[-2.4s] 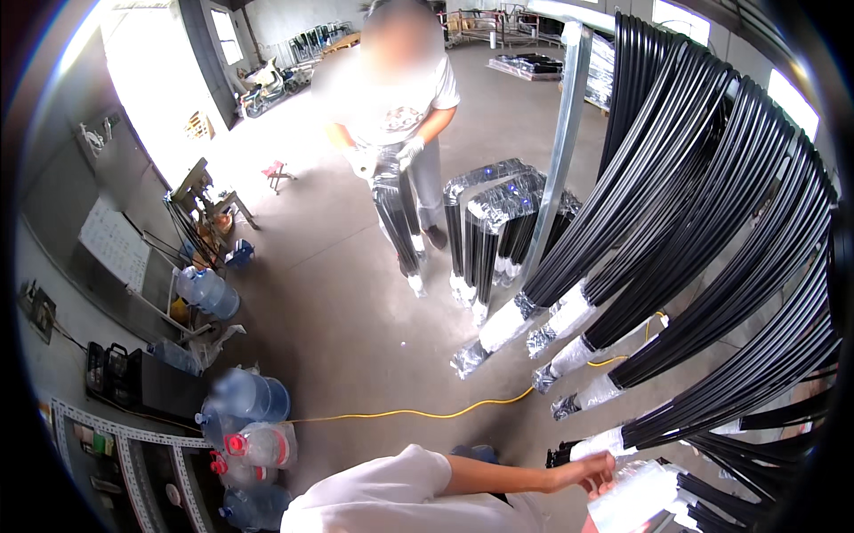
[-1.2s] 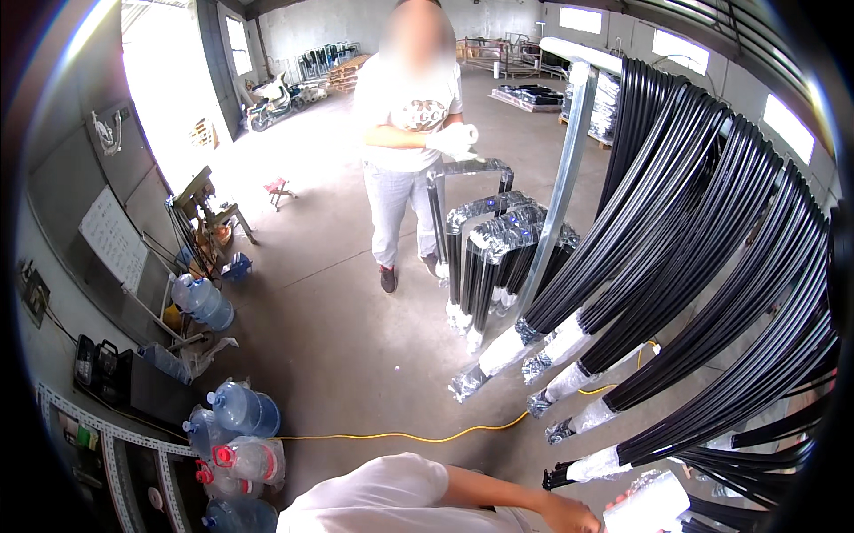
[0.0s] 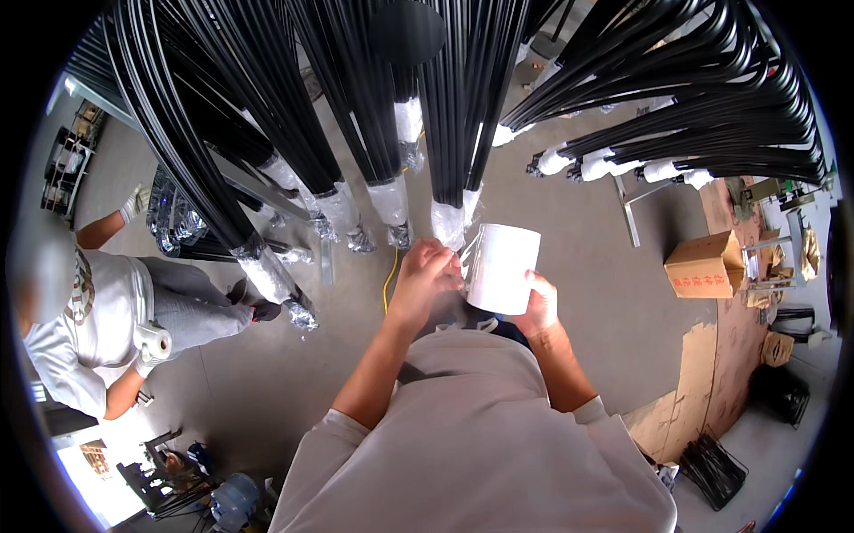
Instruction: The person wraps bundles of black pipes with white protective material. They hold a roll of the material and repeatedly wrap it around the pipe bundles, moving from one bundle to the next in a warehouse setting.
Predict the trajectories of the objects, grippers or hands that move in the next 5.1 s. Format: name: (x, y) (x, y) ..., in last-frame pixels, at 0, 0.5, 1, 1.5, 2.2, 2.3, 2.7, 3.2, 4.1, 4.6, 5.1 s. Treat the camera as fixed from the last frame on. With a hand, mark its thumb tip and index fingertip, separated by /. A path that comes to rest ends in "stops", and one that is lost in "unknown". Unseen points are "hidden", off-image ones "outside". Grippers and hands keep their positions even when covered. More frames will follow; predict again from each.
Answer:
roll of white stretch film: (503, 269) (500, 269) (478, 217) (520, 199) hidden hidden hidden hidden hidden (462, 240) (422, 263)
bundle of bent black pipes: (450, 113) (450, 113) (450, 113) (450, 113) (512, 88) (503, 72) (516, 65) (531, 132) (535, 108) (553, 105) (525, 116)
left hand: (449, 251)/(448, 248) (450, 249)/(459, 251) (408, 198)/(413, 202) (440, 201)/(446, 199) (472, 239)/(472, 229) (480, 238)/(469, 215) (486, 237)/(481, 210) (486, 250)/(481, 227) (505, 222)/(506, 203) (443, 238)/(457, 230) (391, 258)/(421, 244)
right hand: (530, 272)/(498, 258) (534, 264)/(498, 253) (457, 239)/(502, 213) (498, 218)/(538, 192) (522, 239)/(486, 199) (523, 241)/(483, 207) (524, 242)/(504, 201) (474, 290)/(473, 269) (510, 261)/(502, 248) (513, 257)/(516, 252) (485, 262)/(489, 256)

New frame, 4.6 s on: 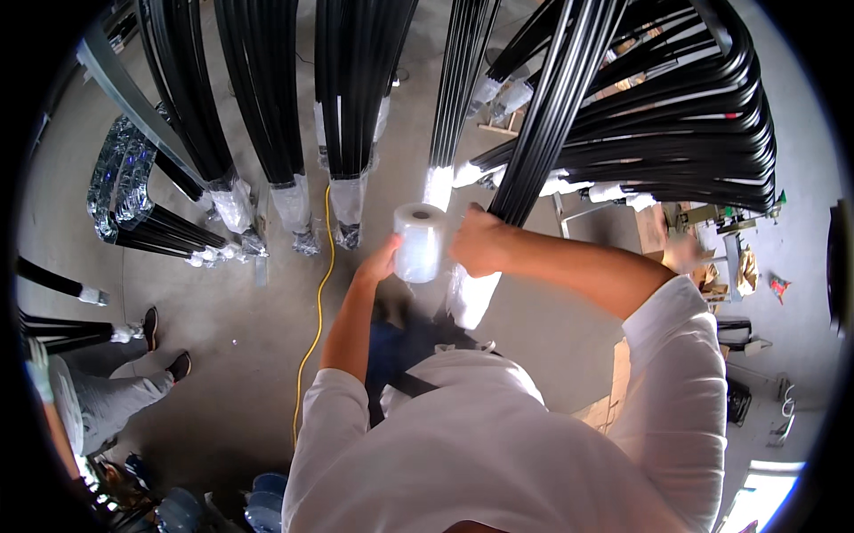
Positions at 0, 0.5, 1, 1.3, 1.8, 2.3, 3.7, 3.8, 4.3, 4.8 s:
roll of white stretch film: (419, 243) (381, 262) (388, 238) (395, 263) (482, 327) (508, 318) (378, 297) (378, 294) (379, 291) (414, 326)
bundle of bent black pipes: (550, 120) (526, 124) (550, 126) (548, 131) (535, 130) (497, 152) stops
left hand: (400, 239)/(413, 233) (350, 254)/(379, 243) (367, 216)/(408, 218) (355, 248)/(409, 244) (471, 355)/(473, 292) (502, 345)/(483, 296) (445, 288)/(425, 249) (424, 306)/(393, 273) (412, 319)/(369, 285) (430, 358)/(395, 314)
right hand: (480, 261)/(481, 256) (456, 263)/(459, 257) (475, 262)/(483, 261) (478, 258)/(485, 256) (450, 251)/(447, 237) (503, 346)/(518, 299) (400, 287)/(359, 267) (400, 288)/(357, 269) (408, 275)/(354, 258) (450, 292)/(442, 275)

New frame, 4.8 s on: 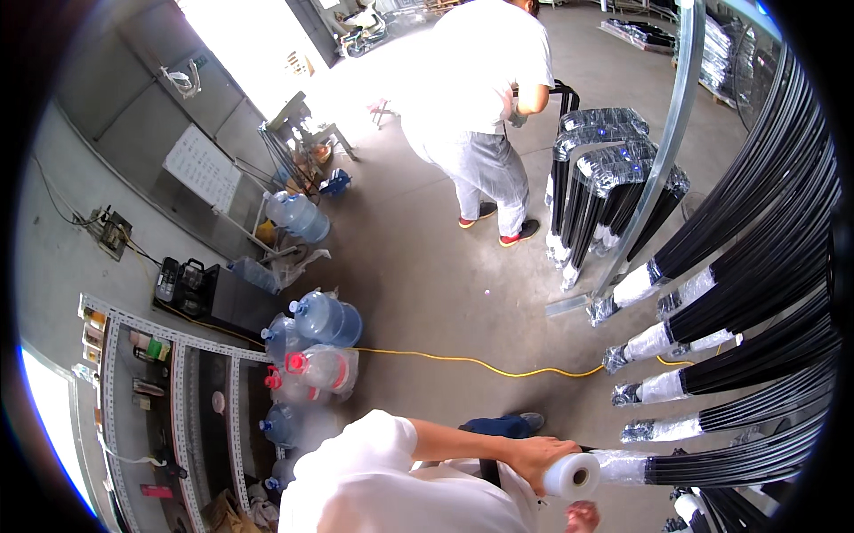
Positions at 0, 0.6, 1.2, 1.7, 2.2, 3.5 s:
roll of white stretch film: (571, 476) (561, 506) (598, 515) (552, 442) (559, 457) (516, 515)
bundle of bent black pipes: (727, 466) (736, 456) (688, 526) (698, 512) stops
left hand: (543, 494)/(580, 458) (606, 494)/(637, 458) (605, 514)/(619, 498) (553, 457)/(560, 396) (535, 470)/(571, 446) (570, 512)/(619, 469)
right hand: (589, 493)/(602, 482) (542, 517)/(577, 503) (600, 516)/(613, 508) (579, 456)/(578, 421) (582, 456)/(579, 425) (491, 512)/(538, 522)

